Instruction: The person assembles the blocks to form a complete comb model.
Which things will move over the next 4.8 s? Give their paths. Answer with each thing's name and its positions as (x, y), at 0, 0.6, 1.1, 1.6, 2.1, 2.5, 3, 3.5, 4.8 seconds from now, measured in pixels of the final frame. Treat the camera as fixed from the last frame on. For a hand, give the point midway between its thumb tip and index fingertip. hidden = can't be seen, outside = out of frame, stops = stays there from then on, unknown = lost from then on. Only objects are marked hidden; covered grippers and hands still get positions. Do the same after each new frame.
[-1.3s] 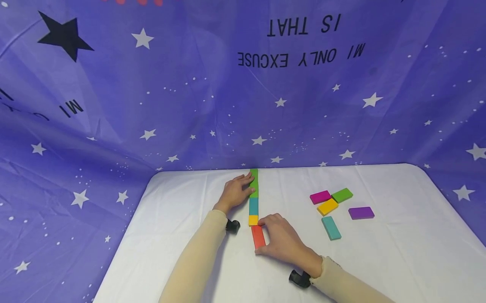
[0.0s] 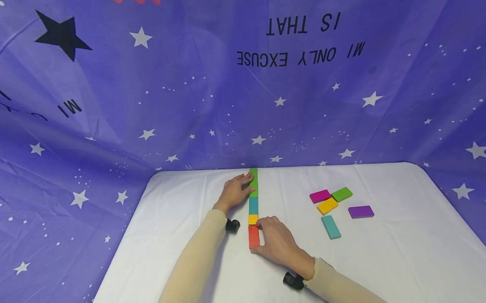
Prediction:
right hand: (252, 239) (252, 238) (263, 225) (283, 217) (309, 215) (326, 216) (329, 223) (329, 227) (325, 225)

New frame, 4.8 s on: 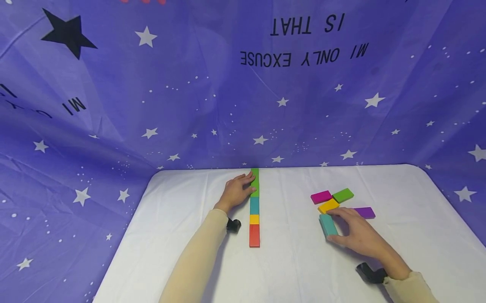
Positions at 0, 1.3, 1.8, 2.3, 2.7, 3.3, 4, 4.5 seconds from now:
teal block: (328, 226) (293, 236) (280, 244) (271, 251) (265, 256) (259, 261) stops
right hand: (327, 226) (290, 238) (277, 247) (268, 253) (262, 258) (255, 264) stops

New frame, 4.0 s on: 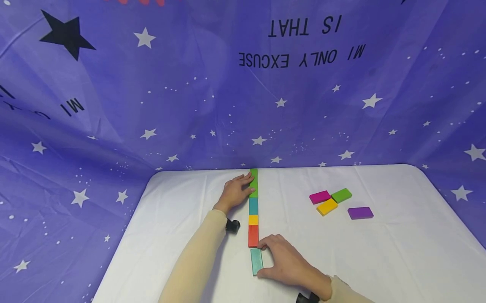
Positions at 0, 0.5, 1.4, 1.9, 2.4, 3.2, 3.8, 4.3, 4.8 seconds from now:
right hand: (256, 264) (254, 264) (260, 250) (285, 219) (307, 199) (321, 193) (320, 196) stops

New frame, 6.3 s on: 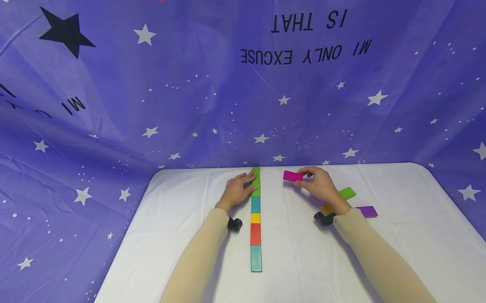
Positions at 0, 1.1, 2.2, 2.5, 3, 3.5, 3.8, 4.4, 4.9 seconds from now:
magenta block: (293, 177) (274, 171) (269, 170) stops
right hand: (296, 179) (277, 172) (271, 171) (271, 171) (272, 170) (280, 171) (291, 174) (316, 186) (329, 201)

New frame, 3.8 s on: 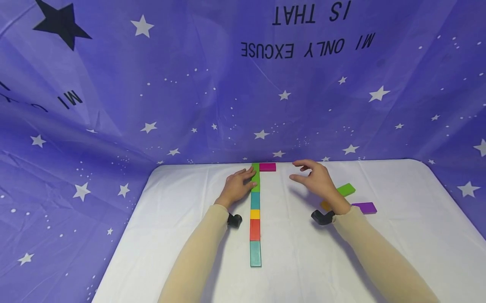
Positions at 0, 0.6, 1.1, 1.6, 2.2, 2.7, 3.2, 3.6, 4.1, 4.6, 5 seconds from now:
yellow block: (326, 205) (326, 205) (326, 205) (331, 204) (331, 205) (328, 207) (328, 206) (327, 207) (324, 197) (314, 191) (303, 186)
right hand: (291, 171) (316, 183) (329, 197) (333, 206) (330, 206) (327, 208) (331, 209) (331, 209) (328, 200) (318, 193) (307, 187)

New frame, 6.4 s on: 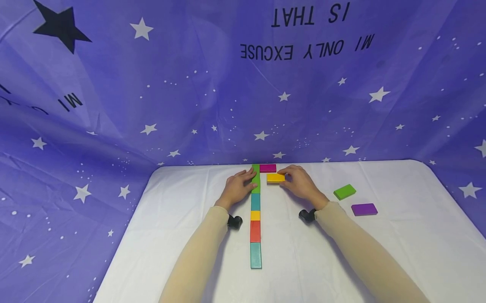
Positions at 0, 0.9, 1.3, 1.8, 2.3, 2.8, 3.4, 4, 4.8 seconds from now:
right hand: (278, 179) (272, 178) (271, 177) (272, 178) (282, 174) (306, 170) (331, 176) (349, 185) (351, 192)

